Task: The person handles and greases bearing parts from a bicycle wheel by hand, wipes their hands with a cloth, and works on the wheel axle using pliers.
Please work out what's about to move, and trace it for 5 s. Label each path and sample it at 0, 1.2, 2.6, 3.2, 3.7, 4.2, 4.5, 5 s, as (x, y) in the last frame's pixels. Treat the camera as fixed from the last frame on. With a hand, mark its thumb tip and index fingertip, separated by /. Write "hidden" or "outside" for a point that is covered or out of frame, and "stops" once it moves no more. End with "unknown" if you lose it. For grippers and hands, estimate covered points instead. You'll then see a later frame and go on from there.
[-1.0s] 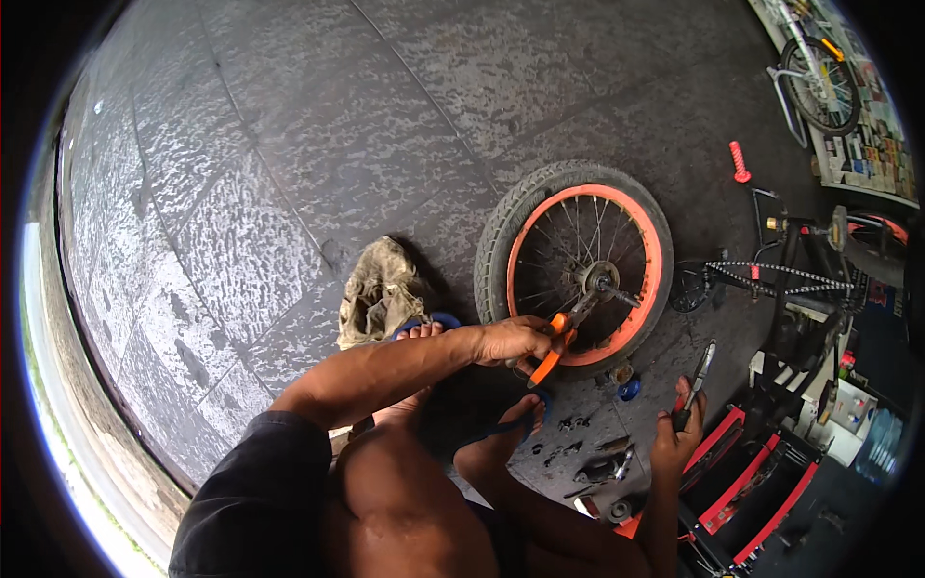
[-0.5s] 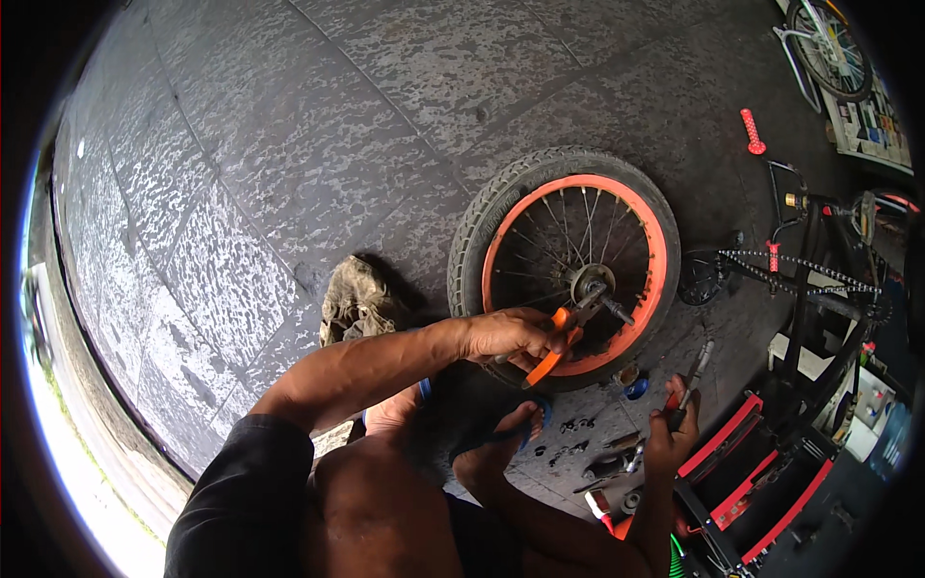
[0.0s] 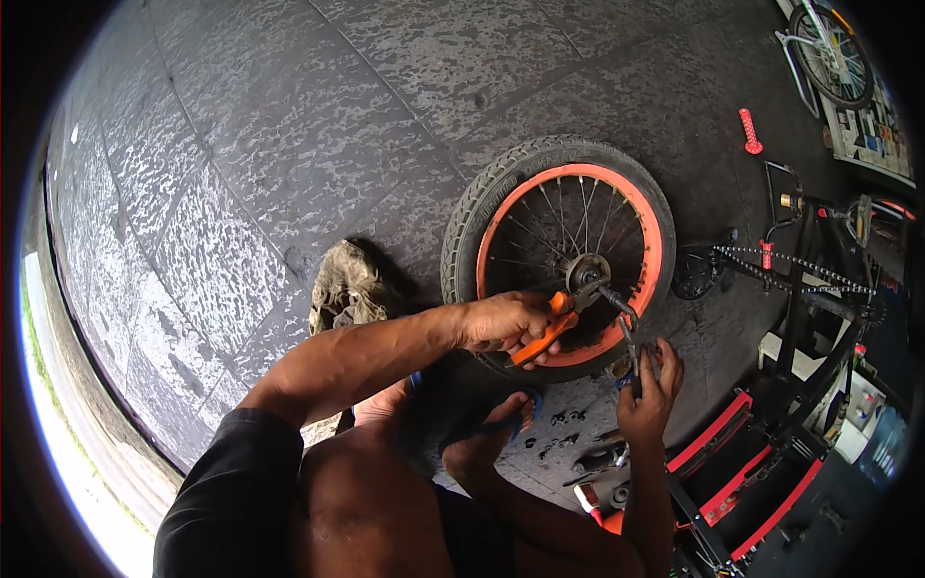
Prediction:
dark metal pliers: (633, 351) (626, 314) (606, 336) (505, 401) (454, 388) stops
left hand: (543, 337)/(568, 319) (544, 334)/(562, 334) (560, 346)/(576, 339) (556, 339)/(566, 338) (557, 332)/(566, 332) (564, 333)/(572, 334) (568, 334)/(573, 338) (566, 337)/(572, 341)
right hand: (633, 388)/(643, 349) (623, 356)/(632, 318) (570, 376)/(609, 337) (483, 442)/(500, 414) (618, 330)/(641, 313) (627, 308)/(634, 296) (625, 305)/(637, 295) (621, 307)/(639, 303)

